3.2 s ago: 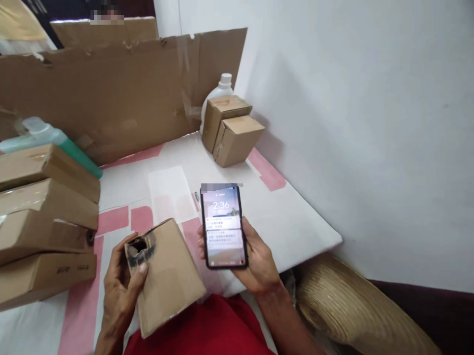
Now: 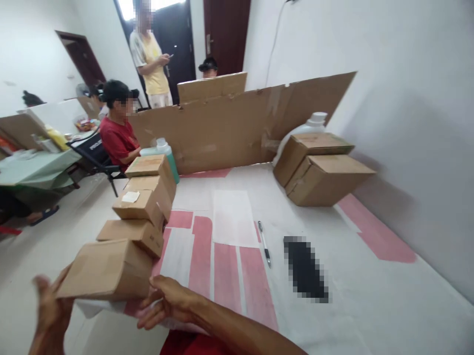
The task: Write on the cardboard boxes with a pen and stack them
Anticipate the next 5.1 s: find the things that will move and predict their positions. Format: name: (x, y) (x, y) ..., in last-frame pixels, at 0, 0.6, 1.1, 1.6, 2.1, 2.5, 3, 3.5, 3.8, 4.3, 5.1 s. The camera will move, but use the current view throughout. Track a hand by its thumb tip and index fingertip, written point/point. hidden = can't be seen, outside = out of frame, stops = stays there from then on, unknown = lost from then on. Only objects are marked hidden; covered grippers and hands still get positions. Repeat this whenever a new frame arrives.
plain cardboard box with corner hole: (107, 271) hidden hidden (116, 267) stops
small taped cardboard box: (327, 180) (327, 180) (319, 185) (217, 219) (219, 225) (217, 225) (227, 236) (217, 253) (222, 271) (232, 299) (243, 309)
left hand: (49, 265)/(83, 259) (250, 193)/(249, 184) unknown
right hand: (148, 276)/(141, 300) (364, 192)/(376, 185) (329, 207)/(336, 194) (242, 232)/(240, 218) (241, 229)/(235, 234) (241, 236)/(232, 236) (256, 240)/(242, 236) (244, 254)/(243, 270) (238, 239)/(232, 227) (245, 257)/(237, 247) (262, 266)/(256, 275)

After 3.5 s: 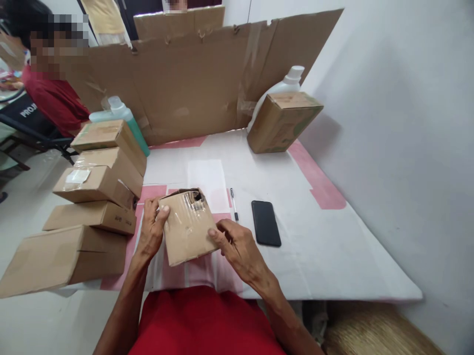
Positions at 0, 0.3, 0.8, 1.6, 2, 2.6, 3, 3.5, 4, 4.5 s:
clear and black pen: (234, 204) (234, 204) (234, 204) (234, 204) (234, 204) (252, 198) (265, 214) (267, 218) (281, 217) (230, 214)
small taped cardboard box: (188, 227) (192, 244) (201, 269) (210, 276) (200, 266) (197, 235) (202, 239) stops
left hand: (165, 206)/(169, 202) (169, 218)/(171, 202) (199, 227)/(200, 220) (216, 238)/(217, 232) (200, 225)/(200, 220) (185, 198)/(195, 195) (187, 203)/(200, 195) (191, 206)/(204, 197) (193, 206)/(205, 197) (192, 207)/(200, 197)
right hand: (213, 225)/(214, 238) (208, 211)/(203, 199) (215, 228)/(207, 219) (230, 234)/(224, 244) (237, 211)/(236, 211) (240, 204)/(240, 209) (228, 208)/(227, 208) (225, 211)/(223, 214) (238, 220)/(239, 226) (233, 224)/(233, 225)

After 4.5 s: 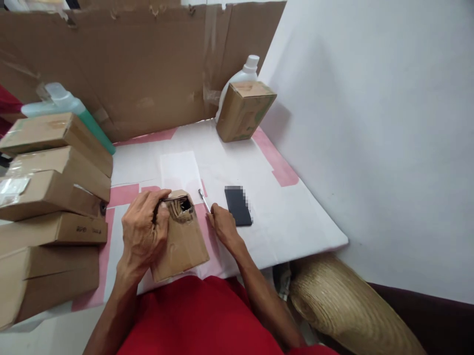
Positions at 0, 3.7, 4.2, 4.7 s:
small taped cardboard box: (179, 237) (167, 214) (167, 212) (160, 248)
left hand: (162, 204)/(171, 193) (150, 181)/(158, 174) (141, 205)/(153, 206) (100, 288)/(111, 252)
right hand: (209, 213)/(210, 214) (241, 199)/(241, 201) (189, 241)/(190, 214) (189, 223)/(178, 227)

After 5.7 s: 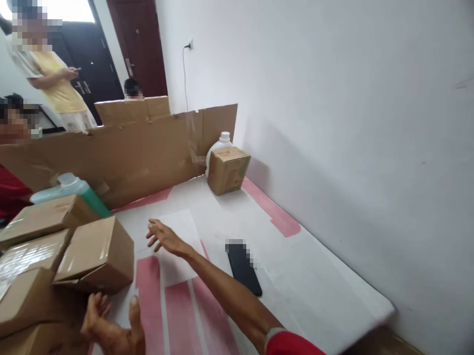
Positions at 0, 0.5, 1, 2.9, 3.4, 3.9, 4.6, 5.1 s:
cardboard box with green print: (228, 170) (228, 170) (218, 182) hidden (178, 246) (175, 257) (170, 280) (179, 276)
left hand: (137, 294)/(88, 290) (227, 178)/(209, 172) (223, 197)/(208, 183) unknown
right hand: (147, 223)/(147, 221) (247, 164)/(249, 163) (231, 197)/(234, 184) unknown

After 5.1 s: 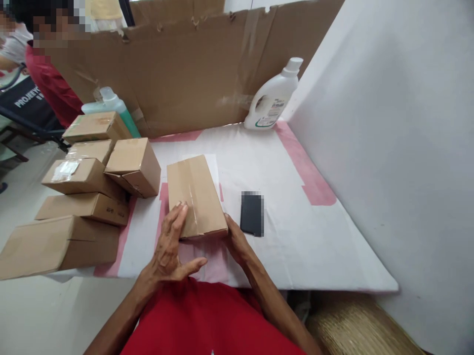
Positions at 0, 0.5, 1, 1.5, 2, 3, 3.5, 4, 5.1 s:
clear and black pen: hidden hidden hidden hidden hidden (222, 194) (339, 204) (308, 221) (233, 187)
cardboard box with green print: (196, 198) (199, 204) (196, 208) (205, 240) (198, 255) (218, 250) (209, 245) (210, 248) (206, 251)
left hand: (206, 257)/(186, 207) (187, 257)/(186, 206) (173, 216)/(156, 178) (186, 218)/(183, 191) (174, 217)/(174, 199) (202, 236)/(193, 200) (196, 237)/(186, 197) (203, 242)/(192, 201) (186, 233)/(175, 200)
right hand: (225, 213)/(210, 212) (239, 218)/(218, 213) (231, 220)/(225, 226) (218, 214)/(233, 186) (185, 218)/(206, 188) (230, 223)/(234, 228) (290, 189)/(285, 192) (236, 217)/(231, 218) (242, 219)/(259, 215)

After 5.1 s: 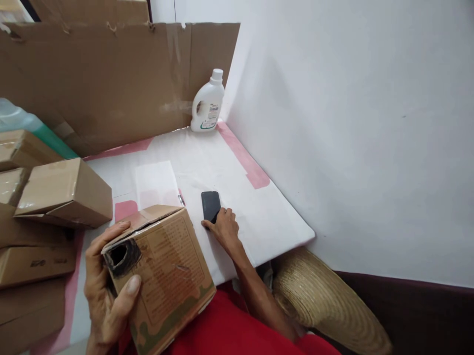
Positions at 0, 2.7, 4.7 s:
black smartphone: (211, 207) (172, 270) (215, 220)
right hand: (205, 220)/(219, 212) (193, 233)/(150, 262) (221, 213)/(222, 221)

